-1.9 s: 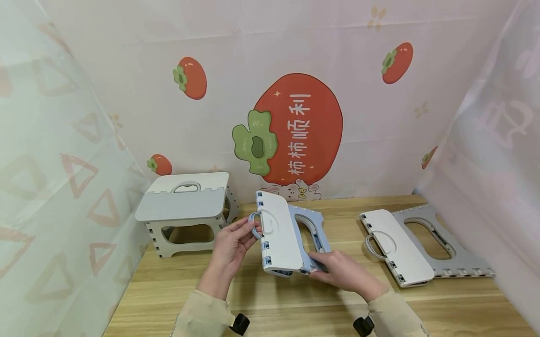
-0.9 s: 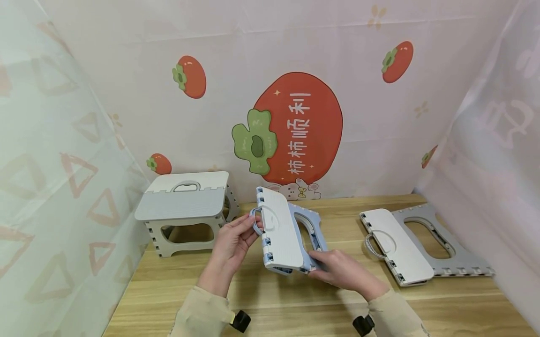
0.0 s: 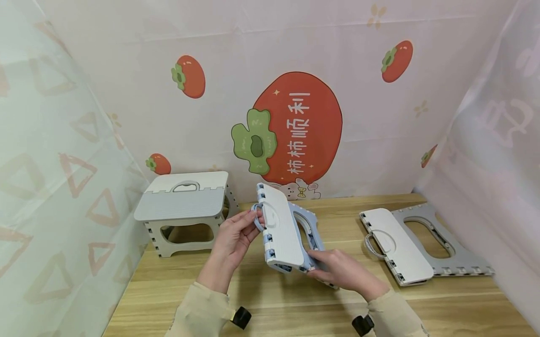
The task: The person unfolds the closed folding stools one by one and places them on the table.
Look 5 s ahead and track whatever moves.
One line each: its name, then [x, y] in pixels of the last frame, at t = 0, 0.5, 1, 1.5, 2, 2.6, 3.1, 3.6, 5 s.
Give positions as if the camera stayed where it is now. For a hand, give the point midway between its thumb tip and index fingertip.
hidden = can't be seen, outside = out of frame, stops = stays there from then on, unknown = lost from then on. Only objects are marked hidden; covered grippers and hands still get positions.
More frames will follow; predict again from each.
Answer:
left hand: [253, 213] [254, 210] [255, 209] [257, 205] [258, 202] [260, 200] [263, 198] [265, 197] [271, 194]
right hand: [303, 265] [303, 265] [302, 266] [299, 267] [297, 266] [293, 269] [291, 269] [288, 271] [284, 274]

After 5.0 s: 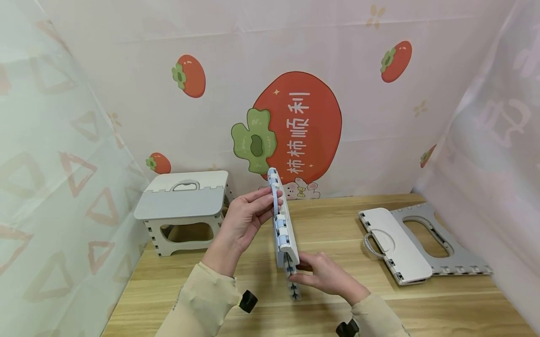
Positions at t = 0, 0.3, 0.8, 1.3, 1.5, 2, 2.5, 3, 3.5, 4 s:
left hand: [270, 193] [273, 192] [274, 192] [272, 191] [270, 191] [257, 198] [259, 221] [266, 245] [272, 256] [279, 265]

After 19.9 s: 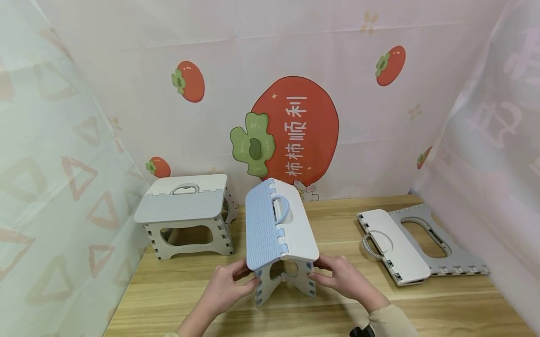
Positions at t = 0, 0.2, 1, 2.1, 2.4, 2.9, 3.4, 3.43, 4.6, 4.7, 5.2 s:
left hand: [255, 273] [255, 272] [254, 273] [253, 273] [253, 272] [252, 271] [252, 271] [252, 271] [224, 247] [226, 243] [248, 229]
right hand: [303, 267] [303, 267] [304, 267] [305, 267] [305, 266] [305, 266] [305, 266] [305, 266] [323, 243] [322, 240] [303, 230]

